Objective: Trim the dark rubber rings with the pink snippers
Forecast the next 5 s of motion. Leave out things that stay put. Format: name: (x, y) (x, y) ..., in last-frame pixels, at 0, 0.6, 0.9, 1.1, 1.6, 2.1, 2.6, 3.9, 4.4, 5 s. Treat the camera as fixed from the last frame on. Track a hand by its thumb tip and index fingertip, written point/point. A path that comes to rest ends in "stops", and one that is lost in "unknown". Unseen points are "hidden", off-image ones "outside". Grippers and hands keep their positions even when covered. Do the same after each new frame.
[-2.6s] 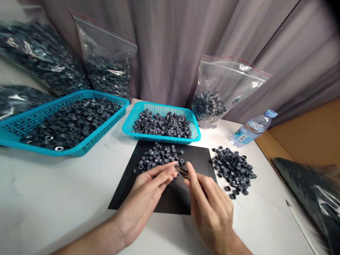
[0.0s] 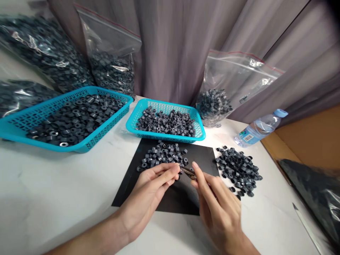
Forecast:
pink snippers: (189, 173) (190, 174) (190, 174) (190, 174) (190, 174) (192, 174) (192, 175) (205, 175) (215, 162) (241, 163)
small bunch of dark rubber rings: (180, 172) (181, 172) (181, 172) (181, 172) (181, 172) (183, 172) (182, 173) (184, 172) (170, 185) (179, 178)
left hand: (177, 167)/(178, 166) (180, 169)/(182, 168) (180, 169)/(182, 168) (180, 169)/(182, 168) (180, 170)/(182, 169) (180, 170)/(182, 169) (181, 170)/(182, 170) (181, 171)/(184, 171) (174, 163)/(188, 173) (182, 180)/(192, 173)
right hand: (198, 185)/(197, 166) (200, 185)/(198, 167) (199, 185)/(198, 168) (200, 186)/(198, 168) (200, 184)/(197, 168) (201, 184)/(199, 169) (202, 184)/(200, 168) (201, 184)/(198, 165) (213, 165)/(214, 166) (236, 163)/(239, 169)

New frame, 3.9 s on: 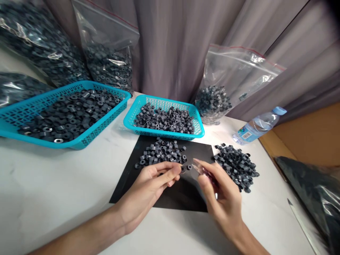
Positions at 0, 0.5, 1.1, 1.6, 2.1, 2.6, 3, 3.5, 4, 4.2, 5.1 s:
pink snippers: (203, 172) (214, 160) (238, 160) (227, 157) (186, 212) (204, 183) (209, 166) (201, 167) (203, 171) (204, 170) (213, 163)
small bunch of dark rubber rings: (182, 169) (168, 182) (177, 175) (164, 178) (172, 182) (182, 176) (182, 174) (182, 175) (184, 175) stops
dark rubber ring: (189, 167) (189, 167) (189, 167) (189, 167) (189, 167) (189, 167) (189, 167) (191, 168) (191, 171) (193, 169) (181, 170)
left hand: (179, 168)/(182, 168) (173, 161)/(187, 170) (180, 177)/(190, 170) (174, 163)/(184, 167) (170, 158)/(191, 172) (180, 174)/(193, 171) (180, 172)/(186, 168) (178, 170)/(185, 169) (181, 171)/(188, 169) (184, 172)/(190, 168) (183, 170)/(189, 165)
right hand: (199, 181)/(197, 163) (211, 162)/(212, 163) (233, 160)/(236, 166) (220, 159)/(226, 163) (176, 198)/(174, 189) (186, 177)/(186, 182) (197, 165)/(194, 166) (193, 168)/(194, 170) (194, 172)/(193, 173) (196, 170)/(196, 171) (202, 163)/(197, 166)

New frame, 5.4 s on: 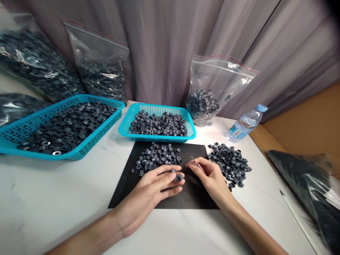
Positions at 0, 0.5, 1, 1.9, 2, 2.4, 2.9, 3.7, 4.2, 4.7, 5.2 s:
pink snippers: (198, 165) (191, 159) (185, 155) (185, 152) (184, 152) (188, 150) (190, 153) (188, 160) (198, 167) (193, 163) (194, 162)
small bunch of dark rubber rings: (177, 176) (166, 180) hidden hidden hidden hidden hidden hidden hidden hidden hidden
handful of dark rubber rings: hidden hidden hidden hidden hidden hidden hidden (179, 161) (180, 166) (185, 166) (182, 164)
left hand: (176, 171)/(181, 169) (168, 171)/(175, 176) (174, 115)/(176, 125) unknown
right hand: (190, 164)/(188, 169) (192, 163)/(189, 160) (189, 160)/(184, 159) (189, 154)/(185, 158) (188, 154)/(185, 157) (192, 156)/(187, 152) (193, 157)/(188, 155) (190, 164)/(187, 161) (196, 167)/(192, 167) (195, 166)/(193, 161) (195, 165)/(194, 161)

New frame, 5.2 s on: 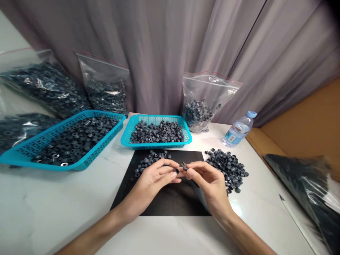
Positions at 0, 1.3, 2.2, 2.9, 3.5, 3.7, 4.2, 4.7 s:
pink snippers: (188, 169) hidden (190, 171) (186, 168) (187, 168) (188, 170) (190, 173) (192, 176)
handful of dark rubber rings: (176, 171) (160, 170) (163, 179) (168, 178) (171, 180) (167, 187) (171, 185) (172, 184)
left hand: (178, 171)/(180, 168) (167, 160)/(165, 168) (176, 176)/(176, 181) (173, 165)/(182, 171) (179, 175)/(181, 180) (174, 172)/(180, 179) (177, 174)/(180, 179) (176, 169)/(182, 181)
right hand: (189, 172)/(188, 168) (179, 172)/(174, 164) (184, 173)/(184, 166) (190, 169)/(187, 172) (189, 171)/(188, 173) (184, 178)/(182, 171) (182, 182)/(177, 175) (186, 178)/(180, 167)

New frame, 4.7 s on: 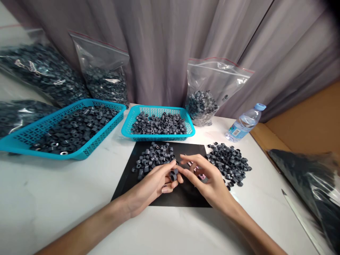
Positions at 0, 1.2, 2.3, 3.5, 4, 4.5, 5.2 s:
pink snippers: (194, 168) (193, 164) (191, 164) (196, 168) (191, 164) (188, 164) (188, 162)
handful of dark rubber rings: (173, 176) (158, 164) (169, 177) (171, 179) (171, 178) (170, 180) (170, 180)
left hand: (178, 161)/(184, 173) (163, 155)/(166, 157) (178, 164)/(183, 169) (176, 163)/(185, 171) (175, 168)/(180, 172) (175, 166)/(179, 175) (174, 166)/(182, 170)
right hand: (187, 170)/(182, 158) (170, 177)/(174, 173) (189, 168)/(188, 165) (191, 167)/(186, 161) (194, 166)/(183, 163) (184, 165)/(182, 166) (184, 174)/(182, 173)

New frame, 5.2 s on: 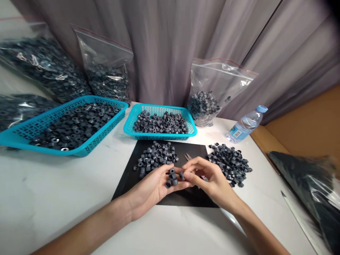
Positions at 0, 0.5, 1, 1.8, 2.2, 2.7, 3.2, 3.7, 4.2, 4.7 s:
pink snippers: (191, 161) (192, 159) (190, 158) (190, 156) (191, 157) (190, 156) (191, 156) (189, 155) (186, 152) (188, 156)
handful of dark rubber rings: (172, 178) (173, 182) (173, 183) (171, 178) (173, 179) (173, 179) (174, 181) (174, 179) (179, 193) (174, 183)
left hand: (176, 164)/(185, 169) (179, 170)/(185, 180) (176, 168)/(184, 179) (179, 165)/(184, 169) (182, 169)/(187, 173) (181, 166)/(188, 172) (185, 171)/(188, 172) (180, 166)/(190, 172) (190, 182)/(195, 193) (181, 172)/(186, 179)
right hand: (187, 173)/(185, 171) (186, 161)/(184, 156) (185, 161)/(182, 159) (190, 171)/(184, 165) (196, 164)/(196, 162) (193, 169)/(187, 167) (191, 168)/(186, 168) (192, 166)/(182, 164) (182, 168)/(173, 165) (190, 166)/(186, 165)

